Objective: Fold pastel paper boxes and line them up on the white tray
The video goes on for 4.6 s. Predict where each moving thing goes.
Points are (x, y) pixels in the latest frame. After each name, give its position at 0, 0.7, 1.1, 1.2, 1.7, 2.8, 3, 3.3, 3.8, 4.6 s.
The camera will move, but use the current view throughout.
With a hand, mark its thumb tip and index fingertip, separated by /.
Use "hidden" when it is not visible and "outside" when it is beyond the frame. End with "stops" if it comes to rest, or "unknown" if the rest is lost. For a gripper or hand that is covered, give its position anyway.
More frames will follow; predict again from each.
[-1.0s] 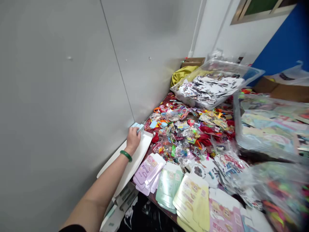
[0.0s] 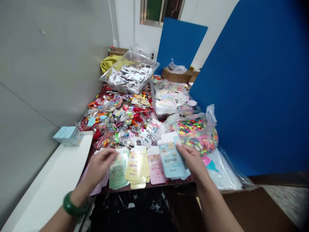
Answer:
light blue paper box: (171, 157) outside outside outside outside outside outside outside (66, 224) (67, 211)
left hand: (116, 154)/(117, 151) (132, 207)/(142, 176) (146, 197)/(147, 177) (145, 201)/(149, 184) (135, 200)/(137, 184) (119, 172)/(118, 161) (115, 174)/(112, 165) (118, 170)/(116, 171) (122, 188)/(125, 176) (123, 184)/(126, 174)
right hand: (175, 146)/(171, 149) (139, 181)/(140, 156) (144, 179)/(142, 164) (145, 180)/(144, 169) (129, 190)/(132, 188) (125, 175)/(125, 168) (126, 174)/(127, 163) (122, 175)/(124, 182) (120, 174)/(120, 171) (121, 171)/(116, 168)

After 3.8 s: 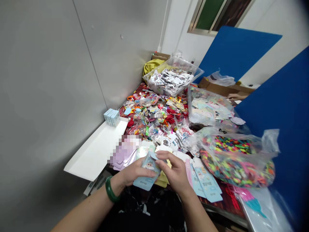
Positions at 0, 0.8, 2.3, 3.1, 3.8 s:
light blue paper box: (148, 171) (149, 169) hidden (156, 155) (162, 154)
pale printed sticker card: hidden hidden hidden (205, 116) (178, 135)
right hand: (158, 161)/(157, 158) (159, 159)/(154, 154) (199, 111)/(201, 113) (203, 110)/(205, 112) (182, 129)/(181, 129)

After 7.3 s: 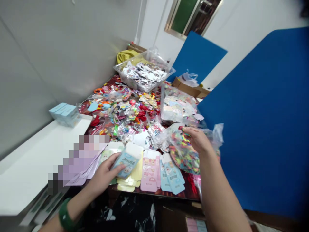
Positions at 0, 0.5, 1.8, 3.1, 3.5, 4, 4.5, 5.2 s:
light blue paper box: (127, 162) (124, 162) (119, 156) (116, 158) (117, 159) (115, 155) stops
small red toy: (181, 128) (126, 155) hidden hidden hidden hidden hidden hidden
green and yellow wrapped trinket: hidden hidden hidden hidden (133, 111) (128, 130) (115, 154) (115, 155)
left hand: (125, 164)/(125, 153) (123, 163)/(123, 153) (115, 158)/(117, 150) (114, 160)/(113, 152) (116, 160)/(116, 152) (113, 159)/(113, 151) (117, 163)/(117, 153) (117, 159)/(118, 149)
right hand: (182, 130)/(180, 130) (129, 150)/(126, 151) unknown

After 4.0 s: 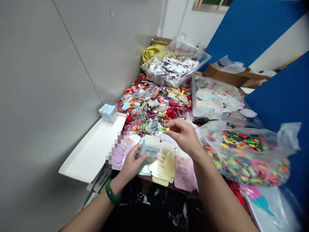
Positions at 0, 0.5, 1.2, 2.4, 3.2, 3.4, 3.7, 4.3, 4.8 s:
light blue paper box: (150, 151) (151, 154) (151, 152) (150, 157) (149, 157) (149, 156) (133, 133) (115, 111) (117, 114)
green and yellow wrapped trinket: (162, 128) (151, 150) (149, 151) hidden hidden hidden hidden hidden hidden
left hand: (148, 155)/(148, 147) (152, 159)/(151, 150) (152, 155)/(151, 146) (150, 159)/(153, 153) (146, 160)/(152, 155) (148, 163)/(153, 158) (132, 134)/(132, 128) (117, 116)/(119, 114) (122, 118)/(116, 107)
right hand: (164, 130)/(164, 127) (154, 158)/(154, 157) (164, 148)/(161, 146) (155, 160)/(153, 156) (158, 161)/(152, 156) (160, 163)/(153, 157) (181, 148)/(180, 138) (202, 173)/(207, 164) (201, 174)/(216, 164)

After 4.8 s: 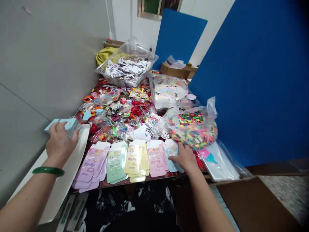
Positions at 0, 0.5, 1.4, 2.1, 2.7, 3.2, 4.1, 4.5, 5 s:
light blue paper box: (174, 155) (178, 154) (118, 166) (116, 178) (115, 171) (115, 173) (126, 155) (125, 151) (124, 147)
pale printed sticker card: hidden hidden hidden hidden hidden hidden (163, 98) (161, 99) (153, 93)
left hand: (80, 130)/(68, 120) (100, 136)/(95, 127) (132, 161)/(132, 151) (124, 154)/(121, 152) (130, 173)/(133, 163) (131, 167)/(133, 161) (127, 160)/(126, 150) (127, 154)/(124, 147) (126, 149)/(124, 141)
right hand: (171, 155)/(180, 142) (180, 146)/(181, 150) (127, 153)/(125, 149) (127, 156)/(128, 160) (125, 156)/(126, 156) (126, 161)/(119, 156) (167, 97)/(166, 97) (162, 100)/(162, 99) (156, 91)/(156, 83)

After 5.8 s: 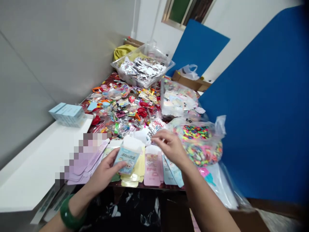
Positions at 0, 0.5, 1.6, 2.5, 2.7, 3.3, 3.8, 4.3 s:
light blue paper box: (127, 158) (129, 158) (132, 160) (125, 157) (125, 157) (123, 160) (116, 146) (104, 158)
small white sticker: hidden hidden hidden (146, 133) (144, 133) (131, 150) hidden hidden
left hand: (127, 159)/(127, 149) (128, 161)/(127, 150) (132, 163)/(132, 152) (125, 160)/(126, 151) (124, 159)/(125, 149) (124, 161)/(127, 150) (116, 149)/(117, 141) (102, 163)/(105, 148)
right hand: (154, 137)/(152, 138) (188, 135)/(188, 136) (139, 150)/(137, 149) (148, 132)/(148, 134) (147, 131)/(148, 133) (133, 153)/(129, 151) (123, 178)/(121, 183) (101, 203)/(98, 210)

